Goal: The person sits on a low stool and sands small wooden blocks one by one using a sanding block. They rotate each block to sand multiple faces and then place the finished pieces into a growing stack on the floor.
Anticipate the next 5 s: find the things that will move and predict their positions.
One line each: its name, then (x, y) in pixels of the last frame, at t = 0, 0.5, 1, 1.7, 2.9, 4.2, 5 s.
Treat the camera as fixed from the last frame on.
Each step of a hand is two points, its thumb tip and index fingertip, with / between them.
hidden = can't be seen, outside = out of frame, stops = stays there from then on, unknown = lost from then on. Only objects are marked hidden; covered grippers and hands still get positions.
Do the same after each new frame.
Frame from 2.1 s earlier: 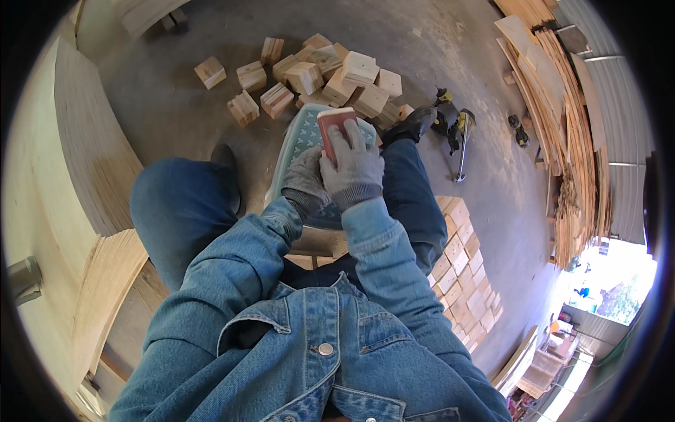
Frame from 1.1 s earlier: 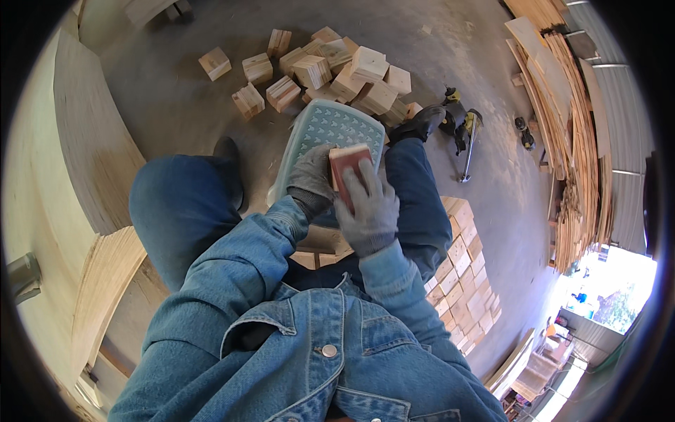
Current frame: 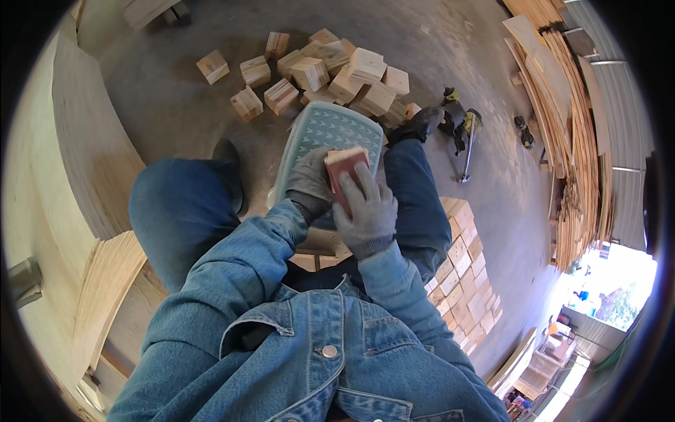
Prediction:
red sanding block: (348, 176) (357, 182) (360, 123) (368, 170) (379, 172) (391, 179) (384, 164)
slotted laminated wooden block: (340, 157) (341, 167) (340, 169) (343, 171) (346, 171) (347, 168) (349, 154)
left hand: (345, 178)/(336, 154) (344, 185)/(330, 151) (347, 184)/(333, 150) (348, 187)/(334, 151) (345, 189)/(332, 149) (342, 193)/(321, 143) (341, 182)/(330, 147)
right hand: (340, 208)/(345, 175) (341, 209)/(349, 177) (348, 151)/(358, 122) (353, 198)/(364, 166) (362, 195)/(374, 164) (377, 202)/(398, 175) (371, 187)/(387, 163)

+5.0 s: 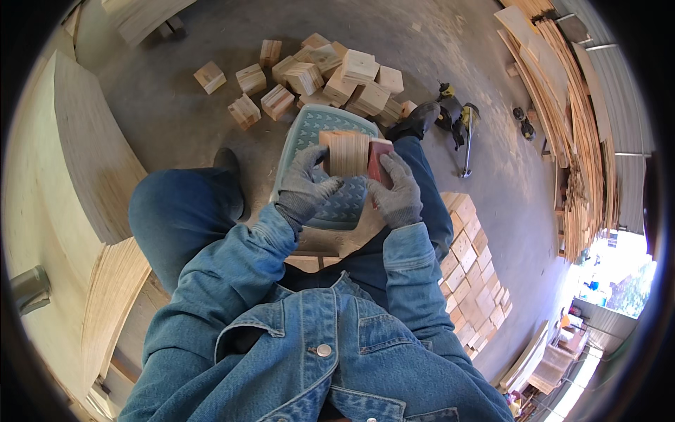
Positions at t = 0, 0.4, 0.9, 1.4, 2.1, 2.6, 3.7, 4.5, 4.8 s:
red sanding block: (380, 161) (379, 186) (377, 185) (375, 183) (334, 116) (345, 164) (340, 115) (351, 116) (368, 177)
slotted laminated wooden block: (345, 154) (345, 171) (347, 178) (340, 156) (337, 152) (335, 149) (330, 159) (334, 158) (341, 157)
left hand: (339, 182)/(326, 148) (336, 189)/(324, 169) (349, 205)/(335, 159) (336, 177)/(321, 133) (342, 172)/(331, 139) stops
right hand: (369, 185)/(384, 160) (368, 209)/(382, 182) unknown

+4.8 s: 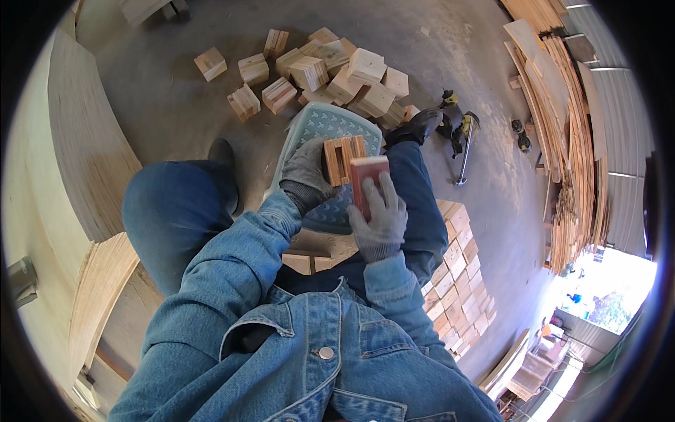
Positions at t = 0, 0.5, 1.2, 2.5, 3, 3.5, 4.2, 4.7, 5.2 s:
red sanding block: (370, 183) (366, 123) (362, 158) (369, 171) (359, 127) (375, 178) (364, 148) (357, 139) (367, 157)
right hand: (353, 209)/(366, 179) (354, 151)/(365, 123) (348, 186)/(358, 154) (357, 200)/(369, 169) (349, 159)/(359, 128) (363, 206)/(373, 176) (353, 178)/(365, 146) (351, 170)/(357, 137) (358, 185)/(368, 152)

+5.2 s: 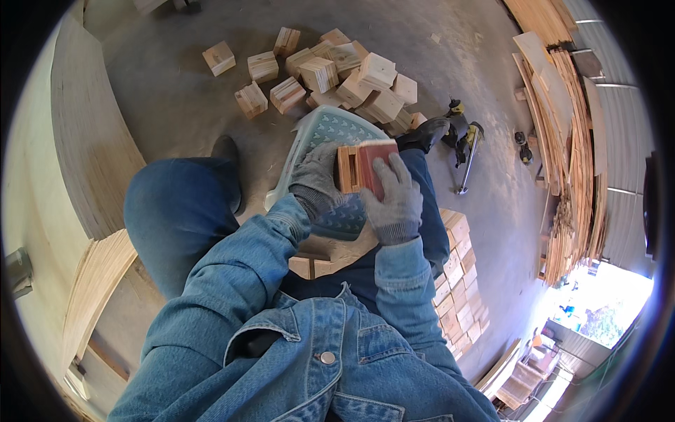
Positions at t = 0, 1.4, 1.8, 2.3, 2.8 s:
red sanding block: (378, 166) (364, 138) (400, 159) (391, 162) (381, 191)
left hand: (353, 187)/(344, 148) (357, 188)/(344, 146) (354, 191)/(340, 143) (355, 189)/(338, 142) (341, 199)/(323, 143)
right hand: (366, 193)/(379, 161) (372, 139)/(373, 128) (397, 166)/(403, 146) (385, 181)/(395, 155) (371, 210)/(386, 189)

